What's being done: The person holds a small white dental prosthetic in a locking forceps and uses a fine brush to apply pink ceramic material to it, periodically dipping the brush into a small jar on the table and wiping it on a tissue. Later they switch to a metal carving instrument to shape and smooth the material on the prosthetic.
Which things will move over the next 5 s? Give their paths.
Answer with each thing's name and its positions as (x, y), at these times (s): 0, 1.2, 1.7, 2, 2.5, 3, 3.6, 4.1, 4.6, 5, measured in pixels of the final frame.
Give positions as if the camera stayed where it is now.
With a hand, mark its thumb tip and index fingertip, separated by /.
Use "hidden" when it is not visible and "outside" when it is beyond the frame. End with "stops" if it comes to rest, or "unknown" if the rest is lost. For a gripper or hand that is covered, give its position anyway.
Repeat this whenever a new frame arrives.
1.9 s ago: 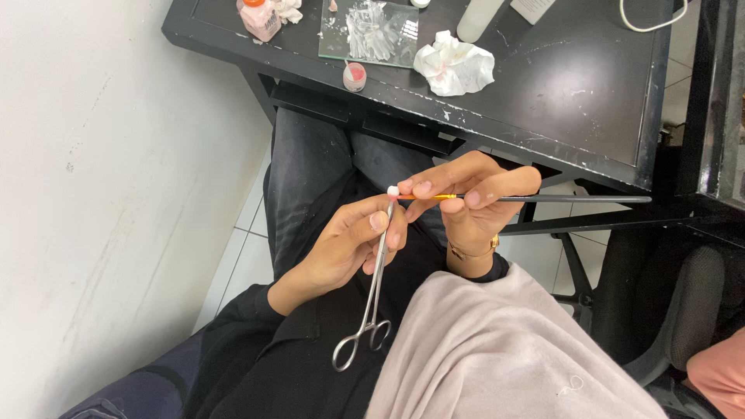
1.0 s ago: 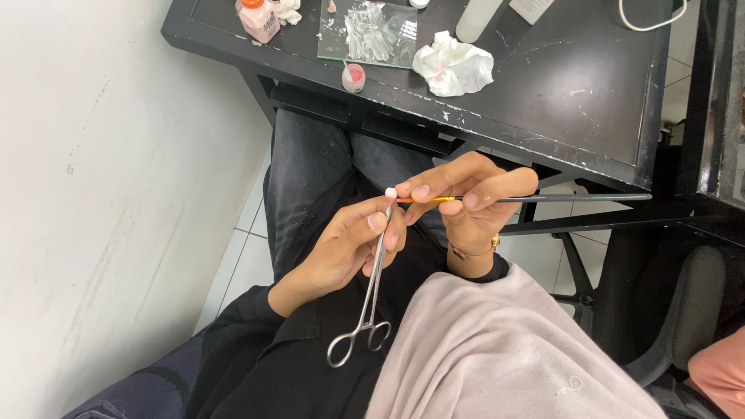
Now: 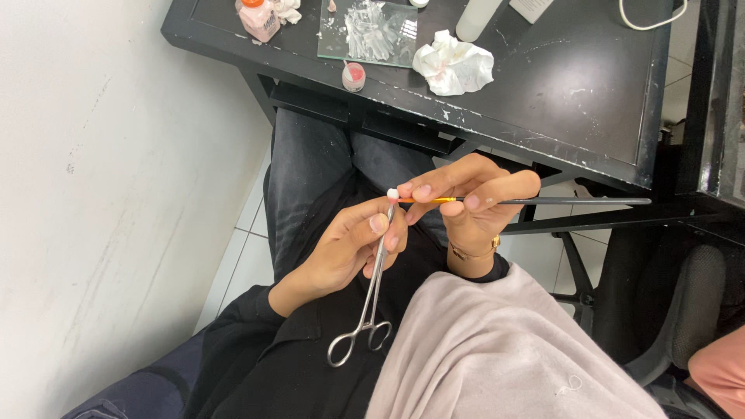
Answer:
fine black brush with orange tip: (524, 201) (500, 105) (416, 56) (413, 55) (403, 71) (399, 71) (409, 65) (404, 67) (409, 61) (403, 68)
small white dental prosthetic: (393, 194) (363, 186) (363, 188) (365, 187) (371, 188) (373, 187) stops
left hand: (378, 213)/(389, 244) (349, 216)/(371, 229) (348, 215)/(367, 235) (347, 215)/(368, 231) (353, 215)/(380, 211) (356, 213)/(374, 233) (360, 211)/(376, 234) stops
right hand: (453, 197)/(476, 185) (458, 101)/(478, 99) (371, 50)/(386, 45) (368, 53)/(382, 48) (364, 64)/(370, 57) (364, 64)/(369, 59) (363, 59)/(374, 58) stops

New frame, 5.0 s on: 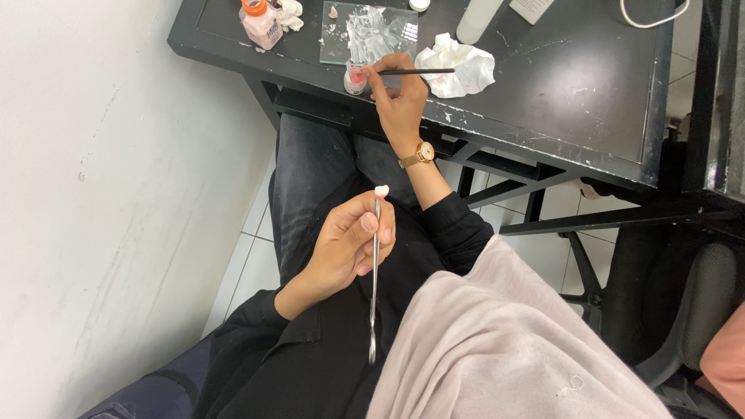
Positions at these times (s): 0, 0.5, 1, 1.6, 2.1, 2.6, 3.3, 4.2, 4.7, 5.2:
steel locking forceps: (375, 279) (375, 279) (376, 279) (377, 280) (376, 279) (377, 280) (376, 277) (386, 286) stops
fine black brush with orange tip: (405, 72) (404, 72) (407, 68) (407, 65) (410, 62) (410, 60) (478, 83) (525, 180) (528, 190) (525, 191)
left hand: (367, 215)/(383, 237) (367, 215)/(385, 239) (367, 213)/(383, 237) (369, 213)/(385, 237) (368, 213)/(386, 237) (369, 213)/(385, 237) (367, 205)/(383, 227) (379, 223)/(395, 192) (386, 224)/(400, 214) (384, 223)/(390, 231)
right hand: (362, 63)/(375, 62) (360, 64)/(373, 65) (365, 56)/(378, 59) (361, 56)/(376, 59) (364, 54)/(378, 56) (361, 52)/(377, 57) (437, 79)/(445, 78) (447, 192)/(474, 174) (442, 194)/(474, 175) (435, 185)/(469, 174)

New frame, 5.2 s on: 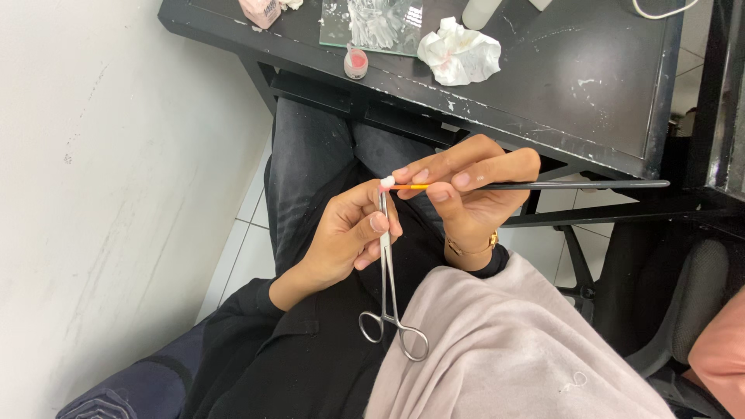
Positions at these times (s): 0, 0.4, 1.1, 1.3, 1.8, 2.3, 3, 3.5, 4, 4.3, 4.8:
fine black brush with orange tip: (530, 185) (529, 182) (532, 185) (532, 182) (530, 189) (527, 175) (527, 175) (527, 183) (533, 205) stops
left hand: (382, 214)/(388, 222) (382, 213)/(399, 195) (383, 214)/(400, 192) (386, 212)/(402, 204) (385, 215)/(397, 211) (386, 215)/(398, 217) (385, 217)/(395, 217) (388, 217)/(397, 221) (387, 218)/(400, 209) (389, 219)/(402, 212) (388, 220)/(399, 216)
right hand: (437, 177)/(472, 166) (436, 173)/(471, 164) (440, 175)/(474, 166) (444, 176)/(477, 166) (439, 180)/(473, 169) (445, 179)/(472, 164) (447, 176)/(473, 160) (447, 188)/(474, 169) (442, 194)/(478, 176) (442, 202)/(476, 181) (446, 194)/(480, 177)

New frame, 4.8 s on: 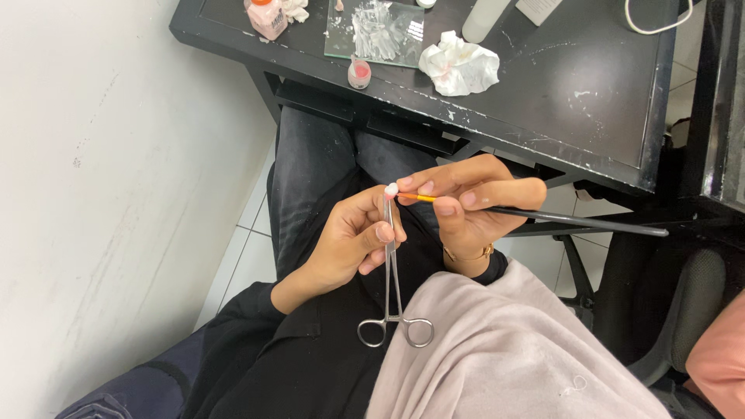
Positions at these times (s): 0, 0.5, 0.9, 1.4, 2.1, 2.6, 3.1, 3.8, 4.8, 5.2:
right hand: (446, 199)/(480, 182) (447, 199)/(479, 189) (448, 198)/(481, 187) (449, 197)/(483, 187) (437, 211)/(468, 193) (443, 200)/(475, 187) (446, 206)/(475, 191) (442, 198)/(474, 186) (441, 201)/(474, 186) (448, 195)/(480, 182)

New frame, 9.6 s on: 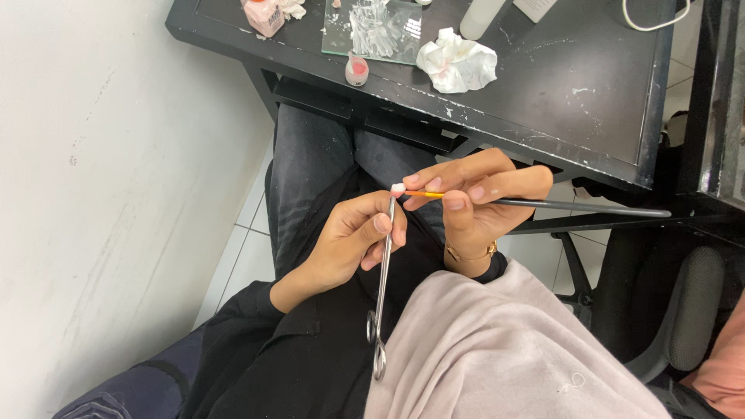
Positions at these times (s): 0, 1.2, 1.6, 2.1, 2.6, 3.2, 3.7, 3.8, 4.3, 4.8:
steel locking forceps: (384, 285) (380, 283) (378, 281) (377, 279) (376, 279) (377, 280) (376, 279) stops
fine black brush with orange tip: (537, 204) (536, 210) (536, 210) (539, 211) (537, 209) (532, 214) (535, 212) (538, 213) (546, 173) (455, 63)
left hand: (383, 216)/(396, 239) (384, 215)/(398, 238) (382, 212)/(398, 235) (380, 208)/(398, 235) (381, 209)/(397, 236) (382, 212)/(396, 236) (381, 207)/(397, 234) (379, 207)/(397, 234) (375, 210)/(391, 236) (387, 236)/(382, 264)
right hand: (457, 189)/(483, 178) (454, 195)/(482, 183) (451, 195)/(480, 183) (454, 191)/(482, 184) (454, 190)/(482, 183) (448, 199)/(475, 184) (450, 193)/(479, 183) (449, 189)/(479, 181) (482, 172)/(502, 154) (408, 58)/(423, 55)

